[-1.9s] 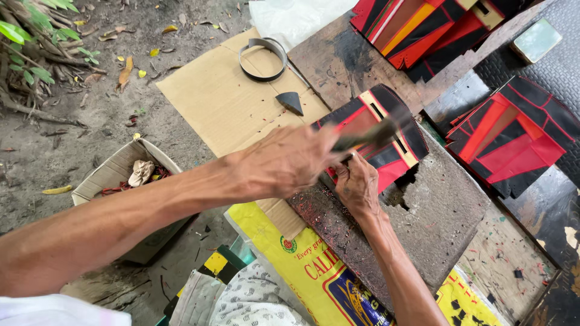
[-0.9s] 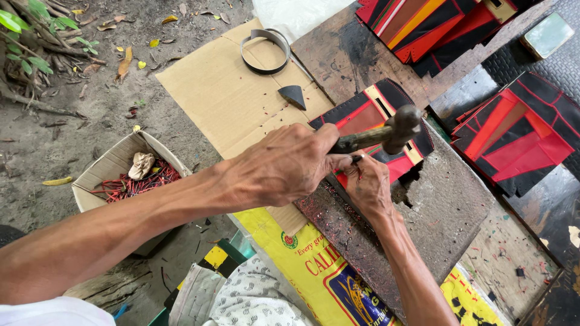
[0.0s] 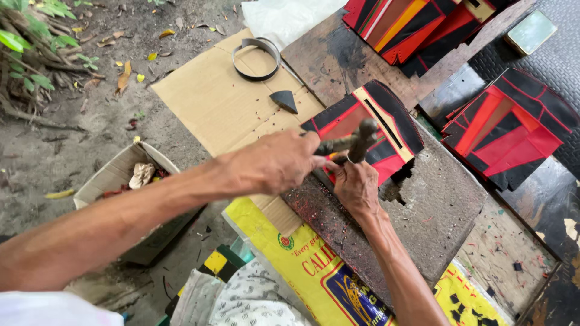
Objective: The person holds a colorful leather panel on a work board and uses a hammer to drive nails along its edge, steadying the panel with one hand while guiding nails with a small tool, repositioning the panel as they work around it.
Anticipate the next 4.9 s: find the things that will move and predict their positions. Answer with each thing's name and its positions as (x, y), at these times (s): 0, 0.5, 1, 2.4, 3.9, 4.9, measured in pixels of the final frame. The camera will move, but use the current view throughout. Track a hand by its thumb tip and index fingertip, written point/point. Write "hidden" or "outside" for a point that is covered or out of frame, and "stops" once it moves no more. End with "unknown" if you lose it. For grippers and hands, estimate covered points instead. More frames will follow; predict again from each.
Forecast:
ball-peen hammer: (333, 146) (297, 112) (289, 101) (289, 101) (347, 97) (311, 143)
small metal punch tool: (343, 161) (361, 168) (338, 202) (345, 155) (338, 150) (351, 158)
colorful leather panel with cream strip: (364, 132) (361, 141) (351, 125) (351, 118) stops
left hand: (330, 157)/(305, 149) (318, 136)/(295, 126) (307, 127)/(290, 117) (298, 119)/(279, 120) (348, 123)/(329, 120) (293, 161)/(286, 155)
right hand: (331, 163)/(336, 161) (355, 162)/(353, 169) (327, 204)/(321, 205) (338, 152)/(337, 158) (328, 151)/(329, 144) (345, 156)/(345, 158)

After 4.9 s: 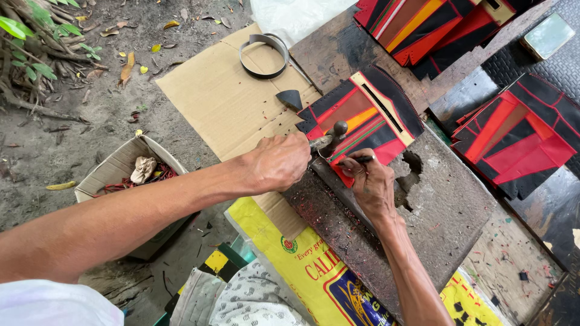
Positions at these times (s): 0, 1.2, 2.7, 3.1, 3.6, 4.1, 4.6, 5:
ball-peen hammer: (317, 144) (362, 141) (288, 109) (289, 108) (342, 137) (349, 136) stops
small metal punch tool: (357, 160) hidden (390, 165) (370, 170) (378, 166) (374, 185) (369, 182) (365, 180)
left hand: (298, 162)/(291, 155) (339, 162)/(320, 151) (315, 127)/(291, 117) (312, 126)/(289, 118) (338, 161)/(332, 142) stops
right hand: (351, 158)/(351, 160) (344, 157)/(346, 160) (391, 160)/(383, 162) (364, 166)/(360, 171) (376, 160)/(370, 165) (362, 183)/(361, 181) (357, 181)/(359, 178) (352, 176)/(355, 177)

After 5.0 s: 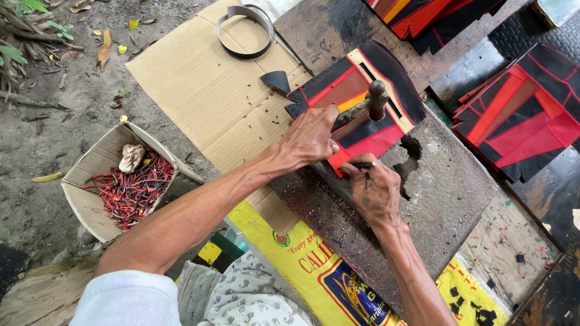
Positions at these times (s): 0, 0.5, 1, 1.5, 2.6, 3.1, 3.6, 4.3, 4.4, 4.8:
ball-peen hammer: (344, 118) (334, 115) (352, 138) (350, 148) (325, 141) (311, 136) stops
small metal punch tool: (361, 166) (358, 158) (353, 155) (352, 156) (349, 155) (367, 149) (357, 148) (360, 154) (360, 153) (352, 158)
left hand: (334, 142)/(327, 124) (334, 136)/(308, 127) (344, 160)/(319, 148) (322, 165)/(314, 153) (314, 156)/(292, 150) (301, 151)/(288, 140) stops
right hand: (347, 162)/(351, 163) (345, 158)/(353, 157) (343, 157)/(349, 153) (343, 156)/(347, 156) (337, 157)/(346, 156) (356, 148)/(358, 157) (349, 148)/(350, 149) (350, 153)/(352, 152) (350, 152)/(351, 152) (339, 156)/(345, 157)

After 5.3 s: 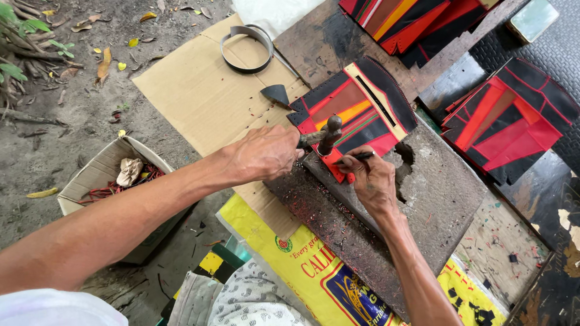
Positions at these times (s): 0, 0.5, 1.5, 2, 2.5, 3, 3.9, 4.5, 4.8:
ball-peen hammer: (310, 139) (310, 139) (351, 131) (333, 141) (324, 140) (305, 143) (309, 141) (359, 139) (356, 131)
small metal punch tool: (357, 158) (355, 158) (343, 156) (341, 152) (340, 155) (355, 153) (347, 160) stops
left hand: (302, 155)/(288, 146) (301, 155)/(288, 143) (340, 153)/(316, 142) (331, 153)/(307, 145) (312, 161)/(292, 151) (296, 159)/(282, 152) (307, 154)/(287, 149) (346, 161)/(320, 152) (346, 154)/(317, 145)
right hand: (348, 156)/(346, 160) (348, 156)/(344, 159) (334, 156)/(335, 154) (332, 154)/(337, 150) (329, 156)/(338, 153) (345, 154)/(346, 158) (337, 160)/(343, 159) (338, 161)/(339, 156) (336, 160)/(337, 154)

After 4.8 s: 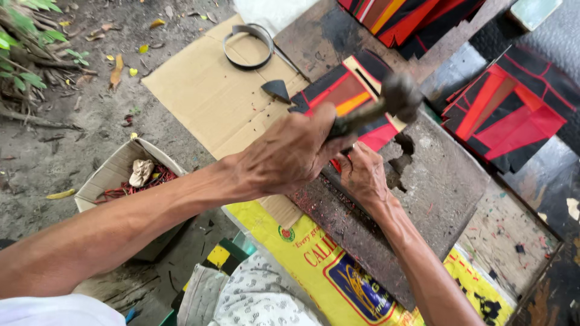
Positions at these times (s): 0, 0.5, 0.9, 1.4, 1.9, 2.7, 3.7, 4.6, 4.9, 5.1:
ball-peen hammer: (353, 120) (335, 137) (307, 138) (274, 131) (300, 90) (321, 99) (295, 132) (325, 100) (333, 107) (332, 111)
small metal punch tool: (346, 151) (345, 150) (357, 166) (424, 121) (409, 198) (424, 225) (424, 222) (417, 229) (421, 233) (445, 226)
colorful leather panel with cream strip: (349, 101) (349, 101) (349, 101) (353, 112) (347, 135) (374, 148) (381, 155) stops
left hand: (344, 143)/(316, 136) (327, 156)/(304, 149) (302, 153)/(285, 151) (296, 140)/(283, 139) (315, 105)/(302, 98) (325, 117)/(316, 116) (307, 143)/(301, 143) (332, 123)/(322, 114) (331, 132)/(324, 123) (328, 138)/(323, 126)
right hand: (337, 153)/(339, 147) (334, 153)/(341, 148) (339, 164)/(333, 171) (420, 111)/(420, 114) (420, 185)/(403, 184) (432, 219)/(417, 216) (434, 214)/(418, 216) (427, 223)/(410, 219) (431, 227)/(414, 231) (449, 221)/(438, 217)

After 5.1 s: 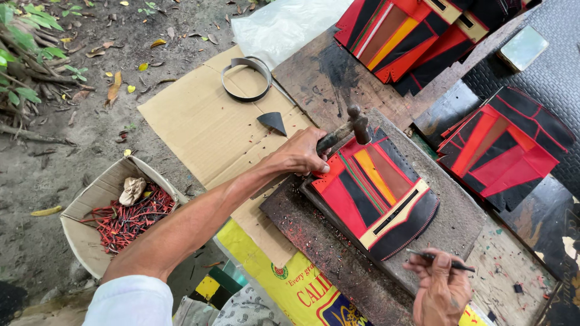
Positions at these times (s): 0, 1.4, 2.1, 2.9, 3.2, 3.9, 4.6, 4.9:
ball-peen hammer: (328, 141) (330, 143) (315, 123) (302, 170) (334, 172) (385, 128) (320, 168) (319, 168)
small metal punch tool: (441, 261) (356, 183) (343, 180) (343, 178) (339, 180) (341, 179) stops
left hand: (324, 168)/(319, 155) (327, 171)/(325, 157) (323, 137)/(307, 133) (307, 187)/(282, 182) (314, 191)/(302, 181) (364, 166)/(344, 159) (314, 186)/(290, 175) (313, 186)/(290, 175)
right hand: (446, 256)/(435, 251) (349, 178)/(346, 178) (337, 178)/(336, 180) (332, 177)/(334, 178) (334, 180)/(331, 173) (325, 183)/(330, 172) (335, 174)/(338, 174) (335, 176)/(339, 175)

